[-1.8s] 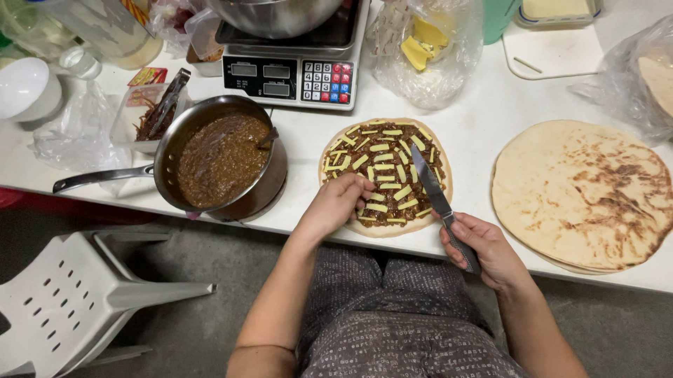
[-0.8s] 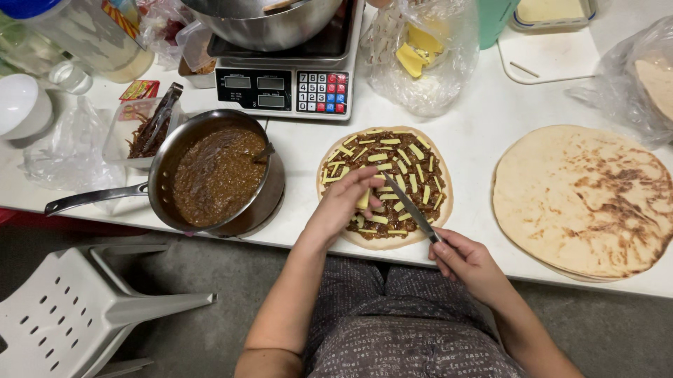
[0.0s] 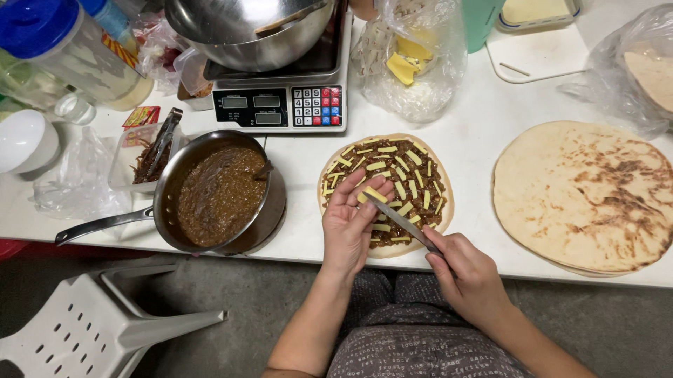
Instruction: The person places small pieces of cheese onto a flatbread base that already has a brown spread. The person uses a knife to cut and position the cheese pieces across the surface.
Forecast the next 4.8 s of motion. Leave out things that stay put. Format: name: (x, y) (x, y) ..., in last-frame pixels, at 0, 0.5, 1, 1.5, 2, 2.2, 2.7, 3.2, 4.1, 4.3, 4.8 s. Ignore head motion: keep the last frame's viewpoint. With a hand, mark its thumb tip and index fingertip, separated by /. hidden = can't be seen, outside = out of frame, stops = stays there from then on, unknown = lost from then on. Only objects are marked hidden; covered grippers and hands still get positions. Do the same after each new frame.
table knife with dark handle: (414, 231) (415, 232) (415, 229) (420, 222) (419, 241) (420, 244) (423, 248) (451, 215) (451, 218) (432, 226) (412, 230)
small yellow cheese block: (367, 196) (365, 198) (363, 201) (367, 197) (376, 220) (375, 221) (371, 227) (367, 220) (359, 214) (368, 202) (368, 192)
thin cheese strip: hidden hidden (376, 199) (381, 195) hidden hidden hidden hidden (391, 231) stops
left hand: (374, 201)/(364, 171) (374, 203)/(370, 179) (374, 207)/(371, 183) (375, 200)/(373, 178) (371, 208)/(380, 197) (367, 208)/(378, 200) (367, 213)/(376, 209) (386, 220)/(387, 214) (373, 214)/(373, 201) (374, 206)/(378, 185) (369, 198)/(365, 178)
right hand: (428, 255)/(426, 226) (431, 257)/(427, 227) (430, 253)/(425, 224) (436, 245)/(431, 217) (444, 261)/(422, 256) (442, 260)/(418, 256) (447, 262)/(428, 263) (470, 235)/(451, 231) (469, 238)/(448, 231) (450, 251)/(435, 236) (428, 256)/(420, 227)

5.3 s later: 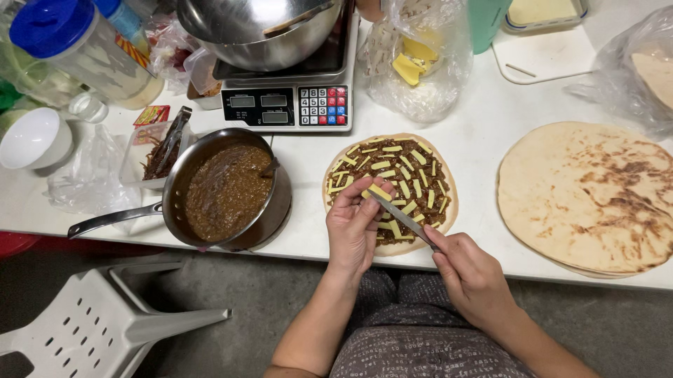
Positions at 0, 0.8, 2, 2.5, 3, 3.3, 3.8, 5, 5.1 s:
table knife with dark handle: (415, 228) (414, 228) (422, 218) (430, 241) (444, 244) (471, 221) (478, 211) (427, 220) (424, 220)
small yellow cheese block: (373, 192) (371, 192) (373, 195) (365, 204) (373, 205) (375, 204) hidden (383, 186) (380, 185)
left hand: (374, 199)/(370, 182) (373, 199)/(367, 182) (369, 192)/(374, 174) (379, 199)/(389, 190) (391, 202)/(399, 197) (396, 204)/(403, 196) (410, 225)/(425, 212) (387, 191)/(389, 171) (384, 190)/(386, 171)
right hand: (433, 255)/(425, 226) (432, 255)/(426, 226) (441, 247)/(433, 220) (454, 257)/(431, 245) (468, 258)/(445, 249) (487, 239)/(467, 232) (492, 229)/(475, 218) (442, 251)/(437, 222) (440, 252)/(436, 223)

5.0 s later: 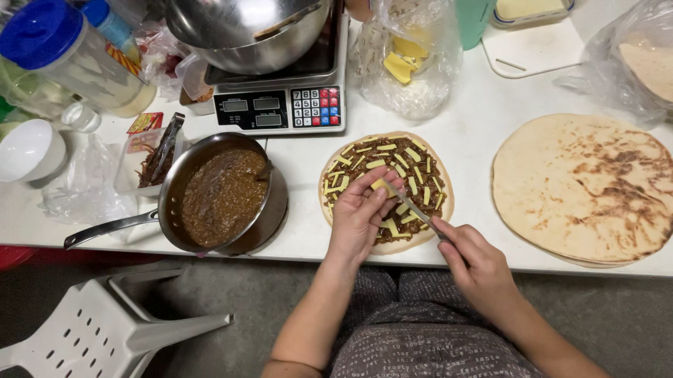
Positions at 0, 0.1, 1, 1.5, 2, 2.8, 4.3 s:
table knife with dark handle: (424, 217) (421, 217) (416, 222) (418, 220) (418, 222) (421, 219) (468, 232)
small yellow cheese block: (379, 185) (376, 184) (370, 190) (369, 188) (368, 190) stops
left hand: (383, 189)/(385, 170) (380, 189)/(382, 170) (375, 195)/(373, 175) (375, 195)/(374, 175) (375, 195)/(373, 176) (376, 196)/(374, 175) (389, 188)/(398, 183)
right hand: (440, 247)/(434, 218) (438, 248)/(433, 220) (435, 250)/(428, 221) (441, 251)/(433, 222) (438, 253)/(431, 223) (438, 243)/(431, 216) (488, 249)/(473, 260)

